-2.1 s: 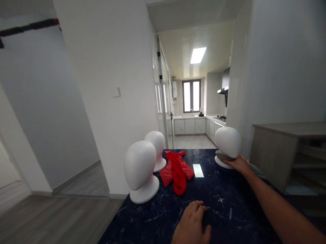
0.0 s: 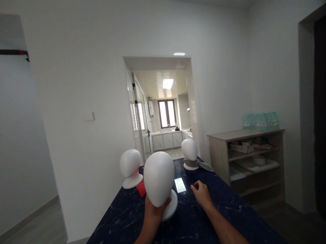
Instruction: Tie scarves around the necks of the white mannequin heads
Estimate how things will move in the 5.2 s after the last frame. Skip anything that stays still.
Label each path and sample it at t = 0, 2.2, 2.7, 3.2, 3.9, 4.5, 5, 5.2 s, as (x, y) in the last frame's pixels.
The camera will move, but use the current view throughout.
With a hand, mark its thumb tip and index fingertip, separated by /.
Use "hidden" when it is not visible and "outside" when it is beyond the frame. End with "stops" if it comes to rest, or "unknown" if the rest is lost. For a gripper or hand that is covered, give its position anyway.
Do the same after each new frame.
white mannequin head: (160, 184) (170, 193) stops
bright red scarf: (143, 178) hidden (129, 238) outside hidden (173, 158) (184, 160) (189, 156)
right hand: (193, 186)/(194, 187) (189, 192)/(189, 191) (136, 238)/outside outside outside (211, 165)/(214, 173) (218, 167)/(214, 168) (221, 161)/(221, 163)

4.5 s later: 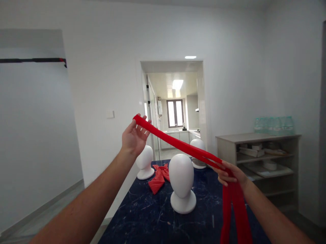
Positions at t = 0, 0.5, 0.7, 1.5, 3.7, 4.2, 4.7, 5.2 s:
bright red scarf: (191, 151) (198, 154) (201, 153) (201, 175) (191, 205) (187, 205) stops
left hand: (136, 119)/(143, 116) (153, 135)/(155, 129) (156, 139)/(158, 134) (149, 179)/(149, 175) (193, 205)/(194, 204) unknown
right hand: (220, 162)/(222, 169) (226, 165)/(222, 166) (229, 160)/(228, 162) (209, 175)/(210, 173) (201, 217)/(197, 212) (185, 217)/(184, 208) (189, 208)/(193, 204) (200, 202)/(194, 201)

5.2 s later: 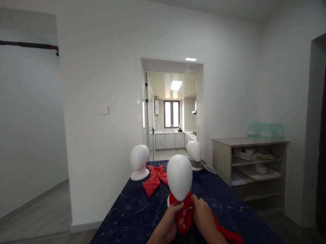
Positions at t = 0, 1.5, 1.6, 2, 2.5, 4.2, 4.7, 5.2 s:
white mannequin head: (180, 184) (180, 184) (180, 184) (181, 185) (181, 185) hidden (206, 164) (205, 164)
bright red scarf: (185, 210) (194, 208) (196, 207) (196, 205) (198, 202) hidden (205, 177) (207, 177)
left hand: (185, 203)/(187, 204) (184, 202)/(198, 210) (184, 202)/(196, 211) (177, 221)/(175, 191) (176, 220)/(175, 193) (179, 208)/(176, 190) stops
right hand: (197, 206)/(191, 204) (220, 242)/(209, 223) (227, 234)/(211, 216) (231, 224)/(213, 207) (257, 207)/(255, 204) unknown

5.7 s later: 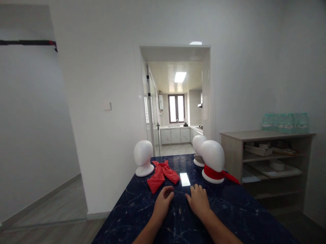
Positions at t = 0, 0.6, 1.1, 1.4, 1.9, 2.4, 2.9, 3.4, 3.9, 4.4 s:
white mannequin head: (143, 157) (144, 156) (144, 156) (144, 157) (152, 154) (184, 177) (182, 180) (183, 184) stops
coral red scarf: (161, 174) (161, 174) (161, 174) (161, 174) (161, 174) (161, 174) (161, 174) (161, 174) (152, 181) (134, 203)
left hand: (173, 192)/(172, 188) (145, 171)/(135, 169) (148, 166)/(139, 167) (148, 166)/(137, 166) (158, 169)/(151, 165) (186, 195)/(177, 182) (183, 197)/(175, 183) unknown
right hand: (188, 191)/(190, 191) (187, 195)/(187, 191) (186, 195)/(186, 187) (186, 194)/(187, 188) (187, 192)/(186, 188) (185, 192)/(184, 177) (183, 196)/(179, 182) (196, 192)/(191, 183) (198, 193)/(194, 186) (205, 185)/(204, 177)

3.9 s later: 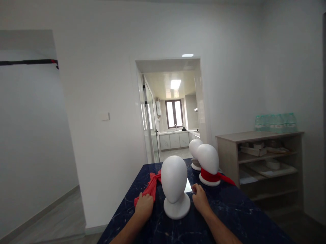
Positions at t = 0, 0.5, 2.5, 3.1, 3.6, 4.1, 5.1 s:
coral red scarf: (150, 188) (132, 209) (171, 206) (188, 163) (186, 144) (193, 175) (183, 208)
left hand: (149, 205)/(153, 204) (128, 202)/(135, 195) (186, 160)/(194, 148) (158, 143)/(160, 137) unknown
right hand: (196, 197)/(192, 191) (201, 188)/(200, 181) (169, 238)/(159, 200) (217, 183)/(215, 186) (198, 149)/(203, 156) (188, 172)/(195, 177) (181, 198)/(181, 195)

